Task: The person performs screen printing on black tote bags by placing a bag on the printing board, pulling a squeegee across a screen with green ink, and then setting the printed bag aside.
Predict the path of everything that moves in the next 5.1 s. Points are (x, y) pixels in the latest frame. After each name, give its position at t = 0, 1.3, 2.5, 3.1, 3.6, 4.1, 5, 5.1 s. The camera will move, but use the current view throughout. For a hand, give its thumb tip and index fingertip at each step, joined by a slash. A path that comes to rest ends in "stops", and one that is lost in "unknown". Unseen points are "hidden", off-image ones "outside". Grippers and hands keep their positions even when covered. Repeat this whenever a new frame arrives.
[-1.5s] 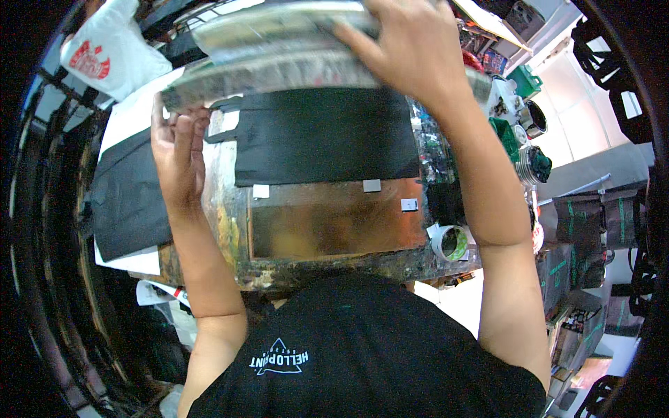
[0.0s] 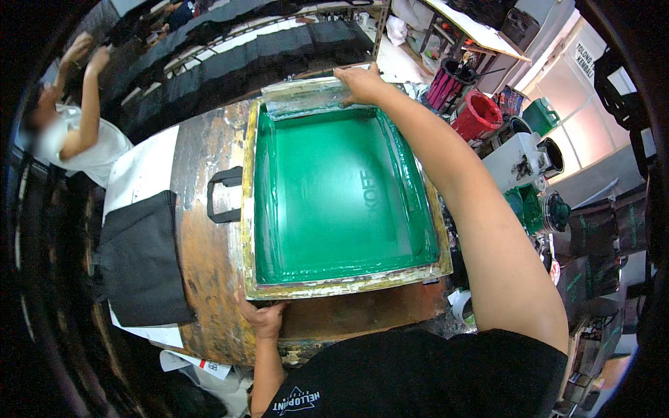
screen printing frame with green ink: (340, 193) (343, 195) (343, 195) (338, 191) (321, 191) (328, 109) (311, 83) (308, 82)
squeegee: (314, 96) (322, 97) (342, 265) (339, 272) (322, 258) (260, 78) (265, 22) (264, 22)
black tote bag: (225, 195) (225, 195) (225, 195) (225, 195) (225, 195) (225, 195) (243, 189) (236, 188)
left hand: (288, 297)/(243, 279) (318, 101)/(290, 97) (338, 269)/(302, 268) (282, 292)/(249, 269) (270, 282)/(229, 262) (252, 233)/(209, 223) (134, 204)/(126, 189) (130, 206)/(122, 193)
right hand: (344, 102)/(336, 74) (347, 93)/(341, 86) (378, 255)/(372, 247) (376, 276)/(361, 261) (387, 266)/(372, 233) (305, 44)/(373, 35) (317, 13)/(373, 8) (322, 14)/outside

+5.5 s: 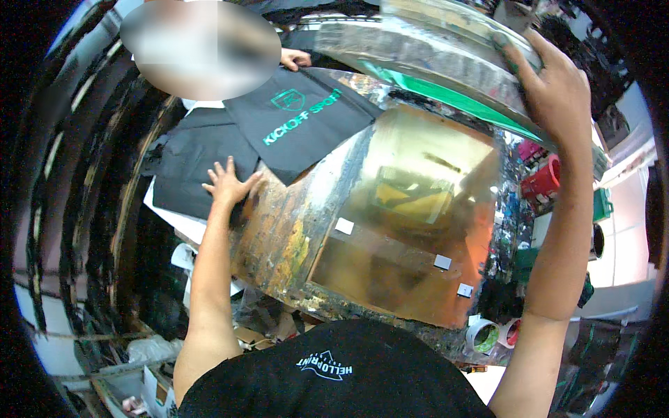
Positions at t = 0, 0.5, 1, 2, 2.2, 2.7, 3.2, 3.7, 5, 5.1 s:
screen printing frame with green ink: (455, 86) (449, 86) (447, 78) (468, 102) (459, 100) (462, 104) (457, 120) (427, 175) (425, 188) (424, 188)
squeegee: (455, 26) (458, 32) (458, 31) (438, 33) (433, 33) (445, 59) (455, 81) (425, 184) (440, 165) (444, 153)
black tote bag: (199, 162) (216, 162) (312, 153) (420, 181) (423, 184) (421, 185) (326, 142) stops
left hand: (254, 172)/(226, 157) (263, 177)/(252, 160) (367, 169)/(365, 155) (422, 243)/(430, 221) (429, 249)/(436, 227) (433, 244)/(427, 203) (387, 184)/(356, 142) (352, 237)/(320, 198) (342, 253)/(308, 212) (342, 257)/(307, 214)
right hand: (508, 50)/(524, 35) (508, 54)/(526, 43) (502, 54)/(515, 37) (497, 36)/(517, 62) (492, 26)/(515, 61) (487, 38)/(516, 36) (484, 95)/(512, 79) (461, 213)/(465, 182) (472, 177)/(473, 156) (473, 164)/(474, 142)

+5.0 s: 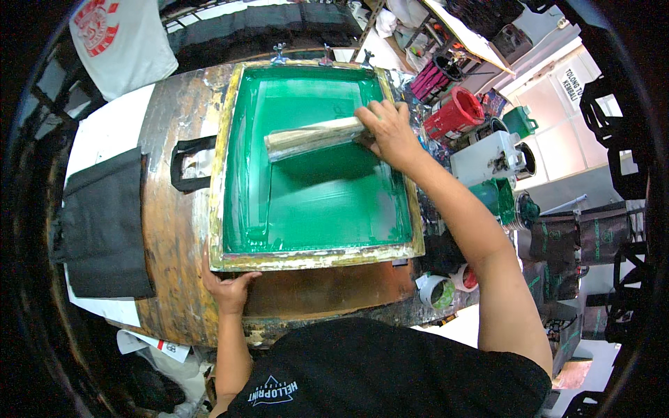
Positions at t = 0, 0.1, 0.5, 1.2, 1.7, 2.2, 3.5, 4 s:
squeegee: (324, 138) (325, 121) (317, 82) (309, 207) (292, 153) (303, 78) (312, 71) (309, 121)
left hand: (257, 271)/(204, 247) (259, 275)/(204, 249) (262, 283)/(207, 252) (266, 262)/(212, 233) (269, 265)/(214, 234) (268, 266)/(214, 235) (306, 70)/(281, 61) (302, 127)/(272, 118)
right hand: (365, 138)/(360, 115) (363, 122)/(357, 99) (350, 84)/(338, 60) (366, 221)/(356, 188) (343, 174)/(334, 145) (334, 94)/(332, 67) (341, 70)/(331, 56) (344, 124)/(335, 110)

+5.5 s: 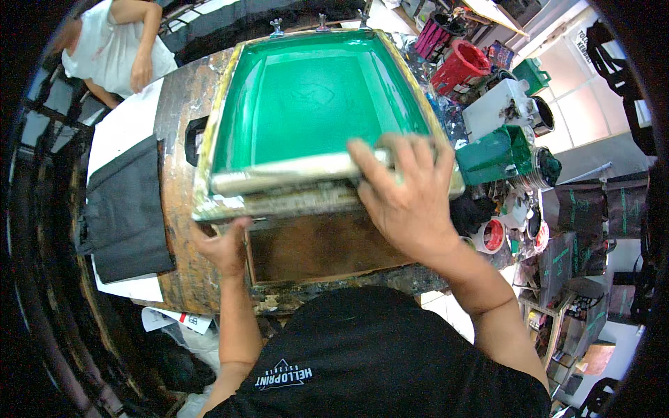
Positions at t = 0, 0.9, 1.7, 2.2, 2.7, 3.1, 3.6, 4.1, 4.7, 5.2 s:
screen printing frame with green ink: (319, 115) (313, 8) (288, 11) (288, 14) (282, 15) (311, 12) (305, 23) (300, 26) (316, 37) (312, 105)
squeegee: (308, 172) outside outside outside outside outside outside outside outside (298, 118)
black tote bag: (195, 140) (307, 123) (139, 119) (139, 119) (139, 119) hidden hidden hidden hidden hidden
black tote bag: (125, 212) (125, 212) (125, 212) (123, 212) (207, 162) (296, 113) (324, 130) (318, 134) (320, 129) (201, 135)
left hand: (245, 211)/(199, 195) (200, 152)/(196, 137) (159, 240)/(141, 226) (152, 238)/(147, 228) (269, 184)/(259, 165) (352, 159)/(355, 137) (387, 179)/(389, 155) (365, 179)/(334, 137) (375, 229)/(355, 176) (235, 186)/(207, 166)
right hand: (368, 181)/(356, 145) outside outside outside outside outside outside outside outside (362, 126)/(357, 80)

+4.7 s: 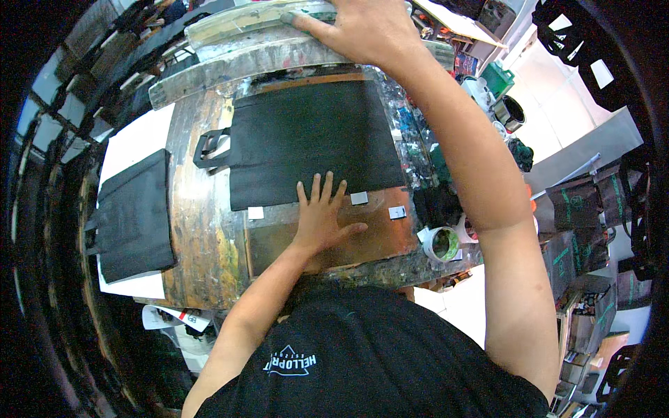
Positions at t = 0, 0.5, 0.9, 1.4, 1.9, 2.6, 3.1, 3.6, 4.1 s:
screen printing frame with green ink: (298, 61) (300, 115) (308, 135) (310, 144) (314, 147) (311, 138) stops
squeegee: (272, 23) (289, 123) (304, 153) (300, 140) (293, 73) (291, 71) (297, 72) (303, 134) (308, 170)
black tote bag: (311, 144) (210, 147) stops
left hand: (363, 227)/(342, 181) (238, 182)/(216, 167) (269, 224)/(230, 204) (271, 236)/(230, 215) (271, 243)/(230, 222) (272, 119)/(252, 91) (293, 77)/(271, 74) (298, 140)/(272, 138) (304, 180)/(276, 169)
right hand: (295, 13)/outside (339, 128)/(331, 92) (351, 166)/(339, 132) (343, 144)/(327, 119) (320, 79)/(309, 56) (320, 66)/(309, 56) (321, 73)/(314, 65) (332, 129)/(326, 124) (342, 169)/(331, 158)

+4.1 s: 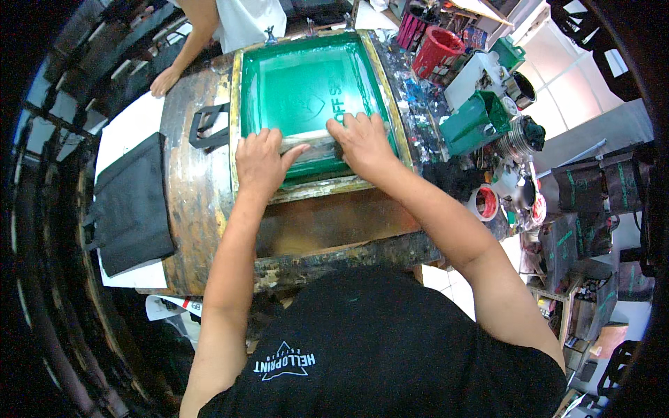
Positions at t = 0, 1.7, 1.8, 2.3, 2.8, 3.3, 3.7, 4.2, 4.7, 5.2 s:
screen printing frame with green ink: (311, 110) (298, 14) (296, 11) (287, 14) (280, 12) (278, 15) (279, 8) (284, 13) (287, 15) (296, 13)
squeegee: (310, 144) outside outside outside outside outside outside outside outside outside
black tote bag: (209, 126) (285, 116) (252, 134) (143, 139) (143, 139) (143, 139) hidden hidden hidden hidden
black tote bag: (131, 207) (131, 207) (131, 207) (131, 207) (131, 207) (131, 207) (130, 208) (113, 196) (248, 123) (315, 112)
left hand: (307, 154)/(277, 144) (186, 145)/(184, 134) (149, 158)/(147, 149) (332, 228)/(311, 191) (413, 364)/(443, 371) (169, 206)/(156, 191) (169, 239)/(154, 228) (132, 216)/(134, 213) (302, 155)/(303, 136) (370, 151)/(374, 131)
right hand: (347, 142)/(335, 131) outside outside outside outside outside outside outside outside outside

